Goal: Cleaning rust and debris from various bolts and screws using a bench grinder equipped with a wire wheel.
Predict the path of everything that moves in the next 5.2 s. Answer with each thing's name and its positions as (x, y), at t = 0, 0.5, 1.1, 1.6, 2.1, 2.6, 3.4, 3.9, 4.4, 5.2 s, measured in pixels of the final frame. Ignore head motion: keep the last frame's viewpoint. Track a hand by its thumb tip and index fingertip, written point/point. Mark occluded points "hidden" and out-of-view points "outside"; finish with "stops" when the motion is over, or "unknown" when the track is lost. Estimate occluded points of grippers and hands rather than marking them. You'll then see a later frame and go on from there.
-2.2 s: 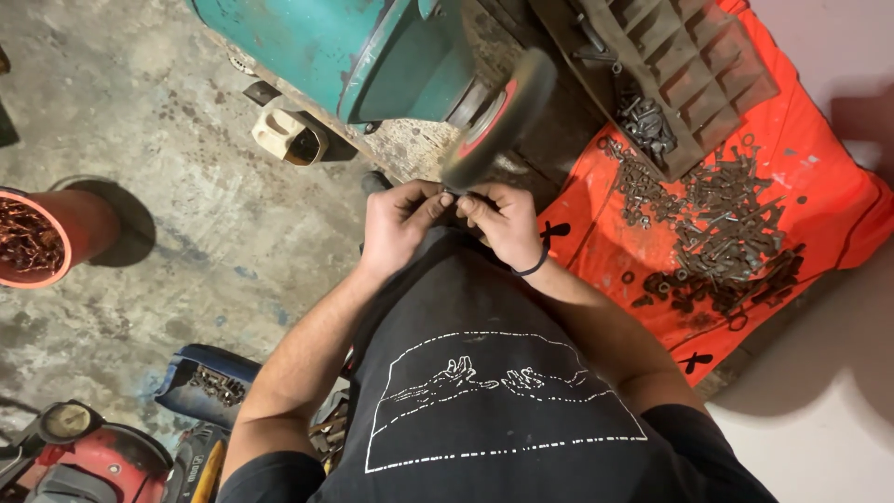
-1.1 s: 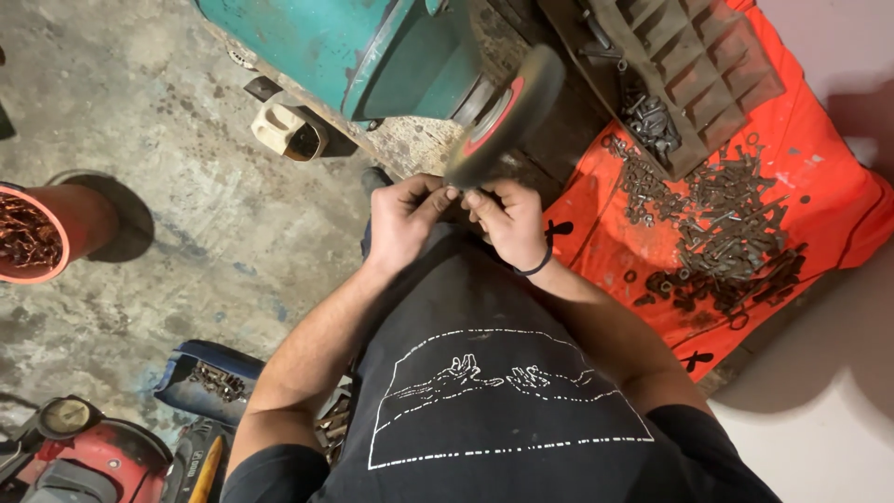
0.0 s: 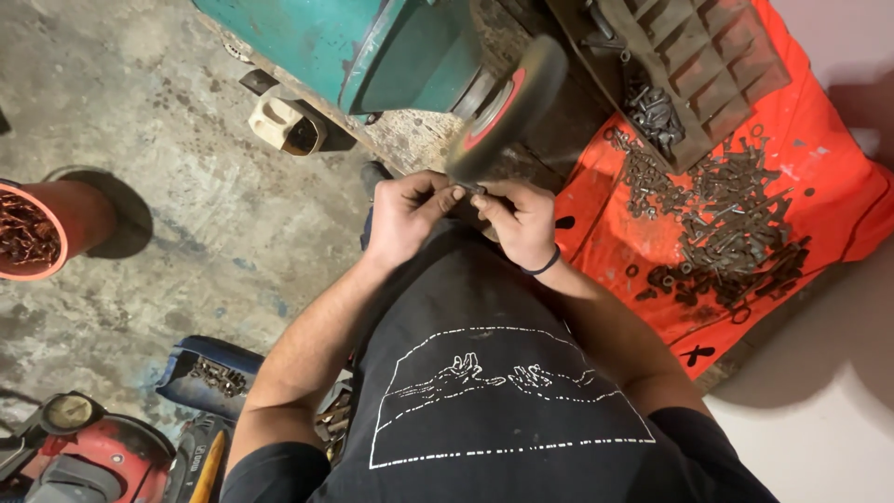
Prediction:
left hand: (456, 191)/(454, 191) (449, 193)/(447, 192) (453, 186)/(451, 190) (451, 184)/(449, 188) (446, 188)/(446, 190) (446, 189)/(442, 190) (456, 190)/(452, 194) (450, 193)/(449, 194) (449, 191)/(445, 192) (449, 208)/(441, 198)
right hand: (480, 195)/(479, 187) (471, 194)/(476, 184) (473, 191)/(466, 201) (471, 191)/(465, 198) (467, 192)/(463, 200) (470, 191)/(461, 193) (480, 192)/(474, 199) (473, 198)/(468, 198) (468, 192)/(459, 200) (466, 202)/(461, 199)

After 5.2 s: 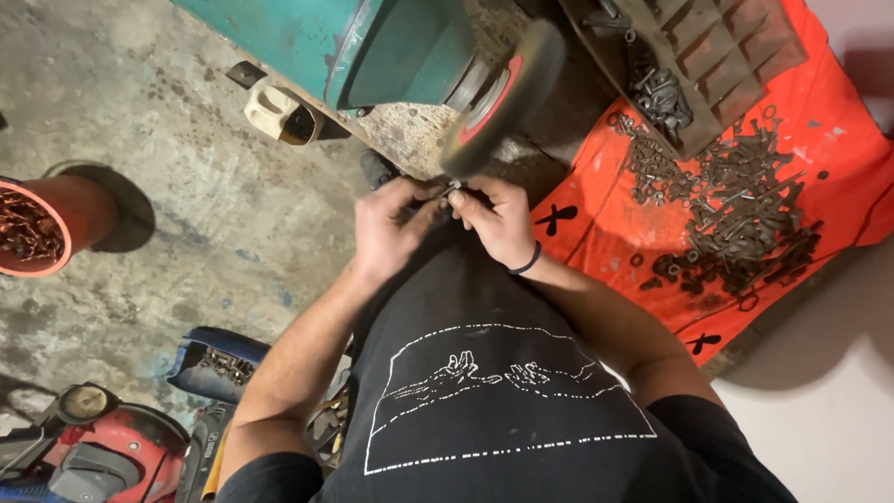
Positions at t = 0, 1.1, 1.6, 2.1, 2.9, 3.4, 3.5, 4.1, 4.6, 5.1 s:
left hand: (439, 204)/(430, 194) (449, 195)/(453, 185) (455, 185)/(458, 186) (451, 183)/(453, 179) (451, 182)/(455, 182) stops
right hand: (456, 196)/(452, 193) (462, 201)/(464, 192) (471, 187)/(468, 192) (470, 182)/(470, 195) (474, 173)/(472, 198) (475, 170)/(469, 191) (473, 169)/(468, 184) (478, 171)/(476, 195) (483, 181)/(467, 192) (487, 182)/(471, 194)

